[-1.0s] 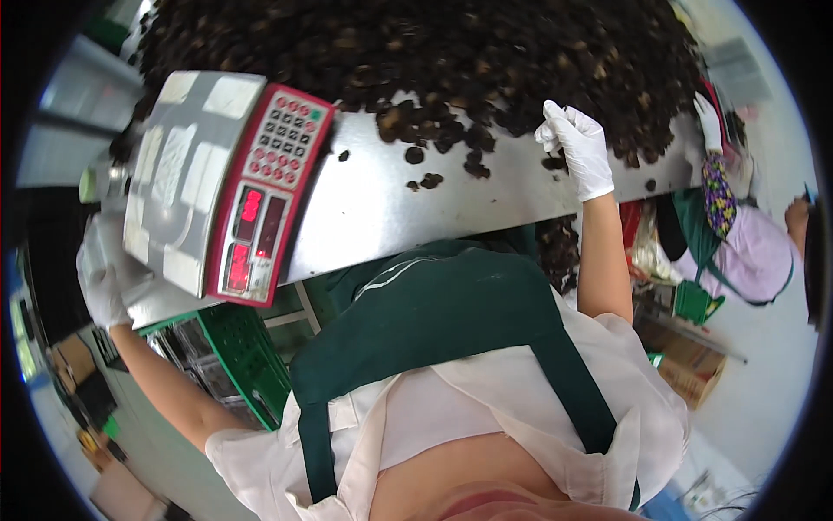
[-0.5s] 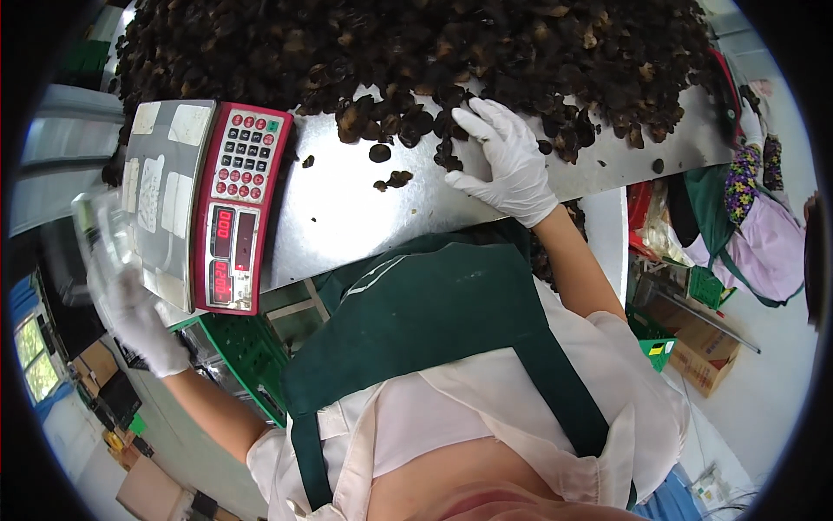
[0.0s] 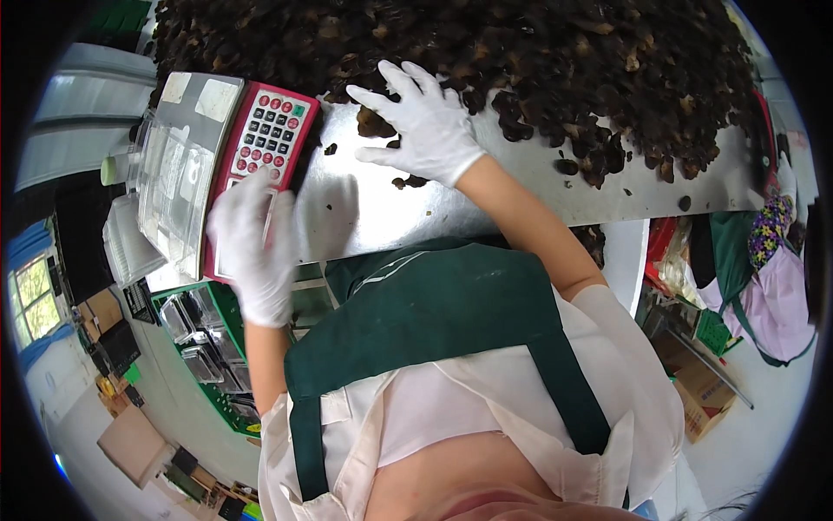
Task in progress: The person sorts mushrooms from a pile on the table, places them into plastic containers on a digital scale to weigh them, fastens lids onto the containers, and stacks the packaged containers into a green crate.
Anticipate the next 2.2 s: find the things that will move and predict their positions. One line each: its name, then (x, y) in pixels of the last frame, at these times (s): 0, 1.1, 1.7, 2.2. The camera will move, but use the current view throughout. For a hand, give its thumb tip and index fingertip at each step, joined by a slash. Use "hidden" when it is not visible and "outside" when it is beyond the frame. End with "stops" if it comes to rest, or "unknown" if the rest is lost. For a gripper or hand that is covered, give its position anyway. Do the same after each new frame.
bunch of dark mushrooms: hidden (455, 113) (447, 139) (450, 147)
left hand: (276, 198)/(266, 169) (405, 122)/(407, 107) (380, 147)/(388, 124) (406, 155)/(406, 120)
right hand: (369, 149)/(359, 90) (424, 115)/(435, 70) (464, 94)/(465, 69) (495, 119)/(496, 96)

